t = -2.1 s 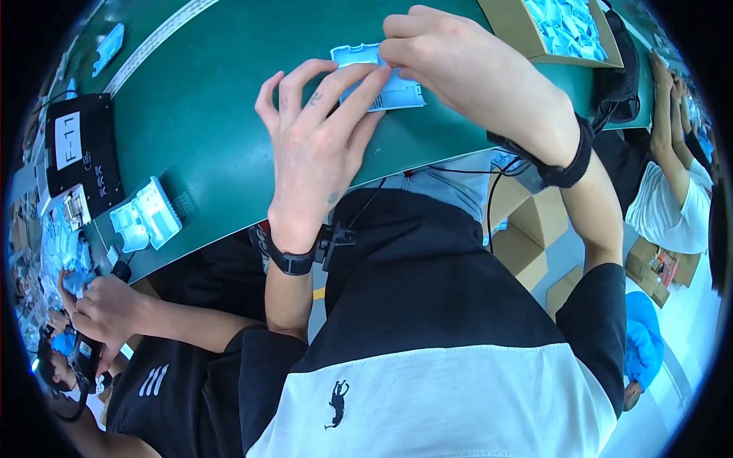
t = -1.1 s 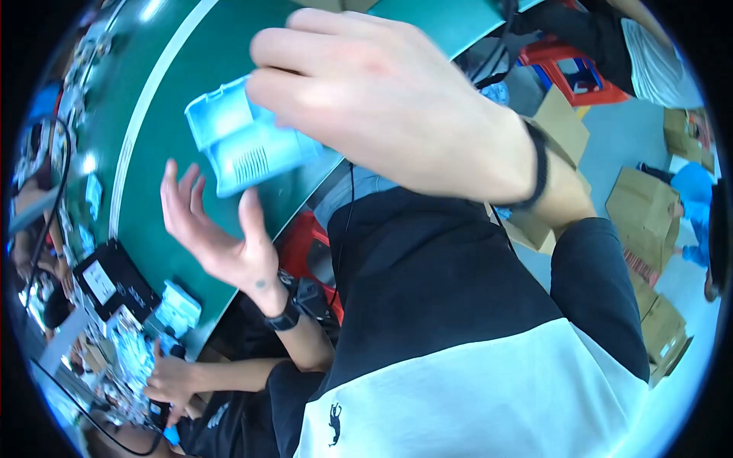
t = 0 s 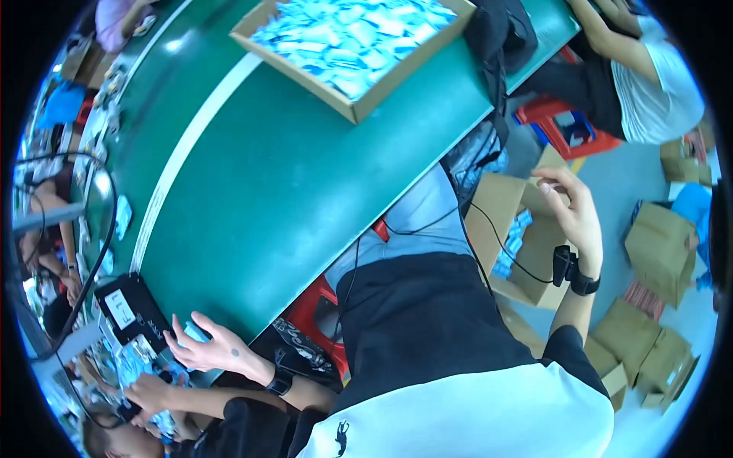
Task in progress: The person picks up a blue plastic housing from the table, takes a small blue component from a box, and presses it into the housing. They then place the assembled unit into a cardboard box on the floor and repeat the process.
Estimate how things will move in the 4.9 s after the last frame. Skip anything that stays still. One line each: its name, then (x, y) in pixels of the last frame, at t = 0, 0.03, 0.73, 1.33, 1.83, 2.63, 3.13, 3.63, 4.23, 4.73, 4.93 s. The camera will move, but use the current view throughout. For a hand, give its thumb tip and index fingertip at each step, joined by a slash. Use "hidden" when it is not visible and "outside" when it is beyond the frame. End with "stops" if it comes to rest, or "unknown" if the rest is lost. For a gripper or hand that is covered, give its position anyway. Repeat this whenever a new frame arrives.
blue plastic housing: (195, 332) (194, 335) (260, 250) (251, 232) (253, 233) (257, 231) (254, 236) (555, 235) hidden hidden hidden
blue plastic housing: hidden hidden (106, 256) (106, 256) (106, 256) (106, 256) (106, 256) (106, 256) (106, 256) (138, 185) (170, 230)
small blue plastic component: hidden hidden hidden (301, 199) (260, 222) hidden hidden hidden hidden hidden hidden
left hand: (191, 316)/(174, 318) (193, 319)/(176, 322) (295, 262)/(244, 234) (269, 248)/(249, 234) (251, 240)/(251, 236) (250, 234)/(247, 229) (251, 237)/(241, 229) (183, 330)/(175, 330) (142, 222)/(128, 213) (155, 180)/(147, 170) (211, 206)/(208, 198)
right hand: (540, 193)/(537, 180) (536, 181)/(530, 166) (327, 72)/(336, 57) (310, 194)/(294, 188) (260, 217)/(255, 215) (258, 209)/(251, 210) (267, 214)/(250, 215) (562, 238)/(566, 233) (457, 64)/(455, 57) (306, 30)/(314, 20) (300, 141)/(308, 121)

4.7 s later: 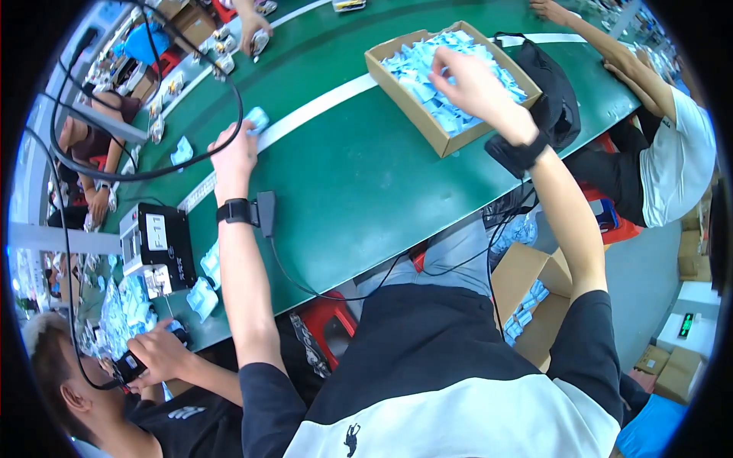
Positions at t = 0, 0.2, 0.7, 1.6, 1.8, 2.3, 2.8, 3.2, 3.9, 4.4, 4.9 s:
blue plastic housing: (255, 121) (300, 156) (328, 191) (350, 204) (351, 205) (354, 202) (358, 198) (364, 197) (547, 312) hidden hidden
blue plastic housing: (182, 151) (182, 151) (182, 151) (182, 151) (182, 151) (182, 151) (182, 151) (182, 151) (182, 151) (217, 120) (229, 123)
small blue plastic component: hidden (408, 136) (411, 189) (380, 195) (376, 196) hidden hidden hidden hidden hidden hidden
left hand: (247, 136)/(244, 124) (302, 174)/(301, 167) (341, 215)/(339, 201) (349, 208)/(346, 200) (351, 208)/(348, 201) (357, 205)/(355, 202) (367, 200)/(364, 196) (373, 199)/(367, 190) (215, 142)/(205, 127) (214, 142)/(209, 142) (226, 144)/(212, 131)
right hand: (430, 75)/(437, 69) (416, 146)/(426, 135) (426, 198)/(437, 191) (393, 186)/(393, 180) (379, 188)/(381, 184) (384, 193)/(387, 188) (381, 188)/(382, 181) (390, 201)/(390, 189) (551, 321)/(557, 316) (561, 268)/(561, 264) (441, 80)/(438, 68)

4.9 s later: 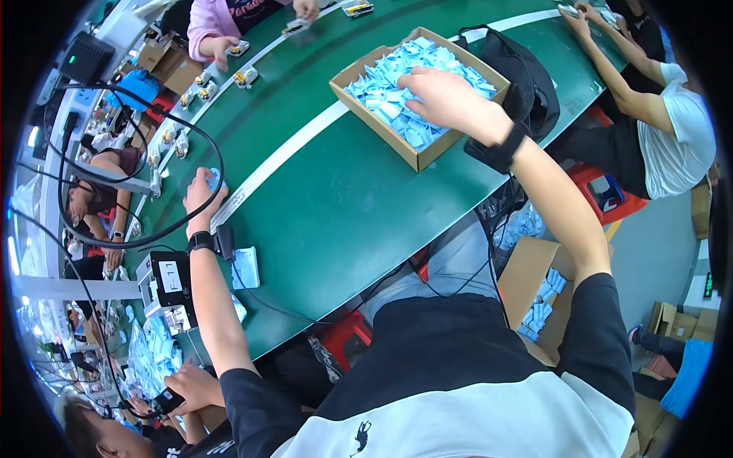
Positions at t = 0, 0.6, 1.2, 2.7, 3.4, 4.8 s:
blue plastic housing: (214, 180) (339, 212) (355, 223) (562, 274) hidden hidden
blue plastic housing: (245, 268) (245, 268) (245, 268) (240, 270) (313, 229) (360, 228)
small blue plastic component: hidden (399, 168) (382, 218) hidden hidden hidden
small blue plastic component: hidden hidden hidden hidden (434, 99) (359, 227)
left hand: (224, 189)/(209, 178) (367, 232)/(345, 200) (378, 245)/(358, 213) (258, 279)/(243, 278) (323, 253)/(319, 247) (358, 252)/(345, 229)
right hand: (406, 96)/(401, 85) (402, 177)/(395, 165) (390, 212)/(391, 203) (563, 281)/(567, 280) (435, 112)/(440, 103) (359, 224)/(360, 219)

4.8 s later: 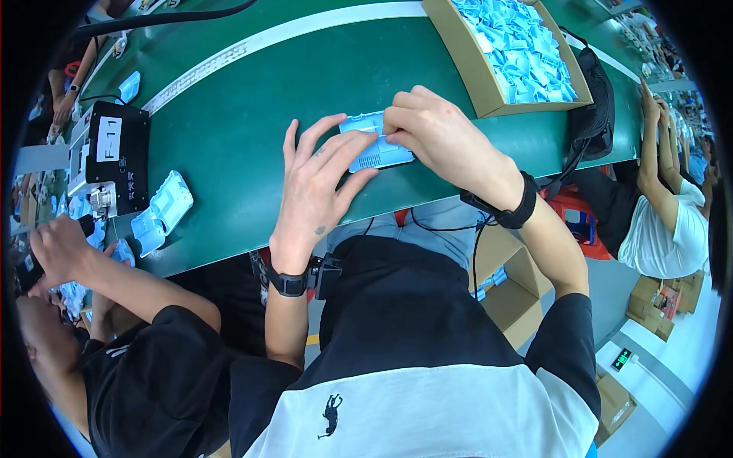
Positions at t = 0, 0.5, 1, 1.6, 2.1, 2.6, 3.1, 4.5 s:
blue plastic housing: (376, 141) (382, 141) (531, 286) hidden hidden hidden hidden hidden
blue plastic housing: (172, 200) (172, 200) (166, 197) (285, 132) (359, 151) (386, 141) (384, 141) (413, 163)
blue plastic housing: (149, 232) (149, 232) (149, 232) (149, 232) (149, 232) (149, 232) (149, 232) (179, 175)
left hand: (371, 169)/(371, 136) (370, 169)/(378, 136) (177, 211)/(160, 207) (285, 153)/(279, 140) (348, 184)/(351, 169) (390, 170)/(382, 135) (391, 170)/(387, 138) (202, 185)/(184, 175)
right hand: (390, 138)/(395, 132) (393, 137)/(395, 127) (533, 292)/(536, 292) (575, 111)/(574, 104) (518, 75)/(522, 72) (410, 138)/(409, 130) (403, 141)/(407, 136) (426, 170)/(437, 160)

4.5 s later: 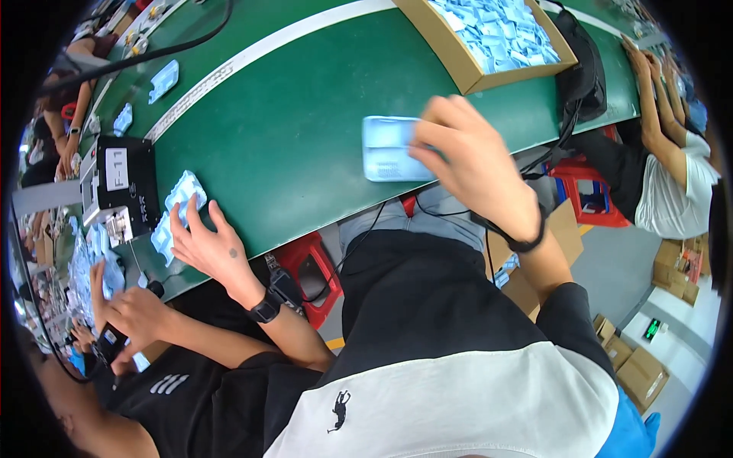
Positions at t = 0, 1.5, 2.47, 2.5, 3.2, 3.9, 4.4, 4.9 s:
blue plastic housing: (186, 198) (341, 137) (345, 139) (344, 138) (350, 140) (375, 140) (549, 247) hidden
blue plastic housing: (164, 80) (164, 80) (164, 80) (164, 80) (164, 80) (164, 80) (164, 80) (234, 28)
left hand: (209, 205)/(191, 198) (348, 167)/(331, 129) (368, 162)/(341, 117) (368, 162)/(342, 117) (369, 164)/(355, 126) (378, 168)/(370, 129) (221, 65)/(211, 44) (218, 55)/(215, 51)
right hand: (416, 154)/(425, 143) (503, 25)/(508, 23) (377, 127)/(372, 115) (377, 128)/(372, 117) (382, 125)/(369, 120) (391, 129)/(389, 123) (547, 254)/(550, 255) (562, 177)/(564, 169)

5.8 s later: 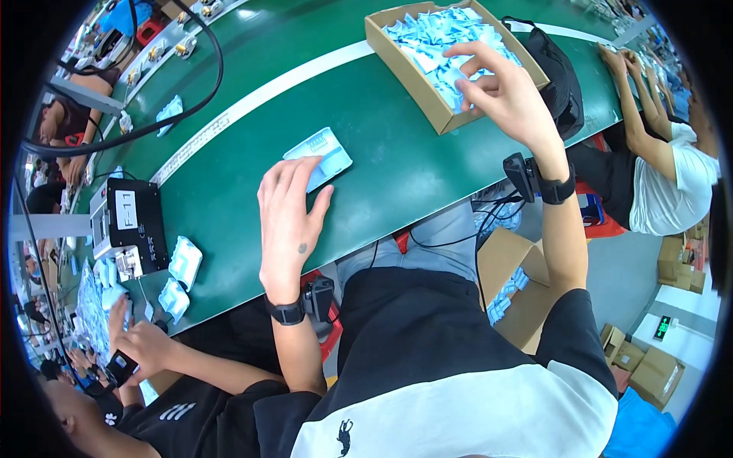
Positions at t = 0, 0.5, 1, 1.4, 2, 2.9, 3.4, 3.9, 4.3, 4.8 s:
blue plastic housing: (318, 158) (324, 177) (319, 175) (320, 217) (314, 203) (313, 202) (320, 199) (317, 203) (338, 211) (535, 277)
small blue plastic component: hidden (375, 143) (375, 141) (385, 136) (365, 165) hidden hidden hidden hidden hidden
left hand: (320, 188)/(315, 159) (343, 199)/(336, 169) (355, 185)/(341, 165) (343, 206)/(335, 192) (336, 232)/(319, 201) (344, 217)/(331, 192) (342, 209)/(336, 183) (341, 211)/(338, 185) (347, 211)/(344, 180) (231, 120)/(218, 105)
right hand: (456, 82)/(459, 77) (379, 138)/(381, 131) (378, 138)/(371, 129) (386, 134)/(381, 128) (371, 160)/(369, 149) (341, 186)/(342, 180) (342, 175)/(343, 166) (344, 176)/(339, 167) (347, 169)/(346, 159) (543, 288)/(549, 287)

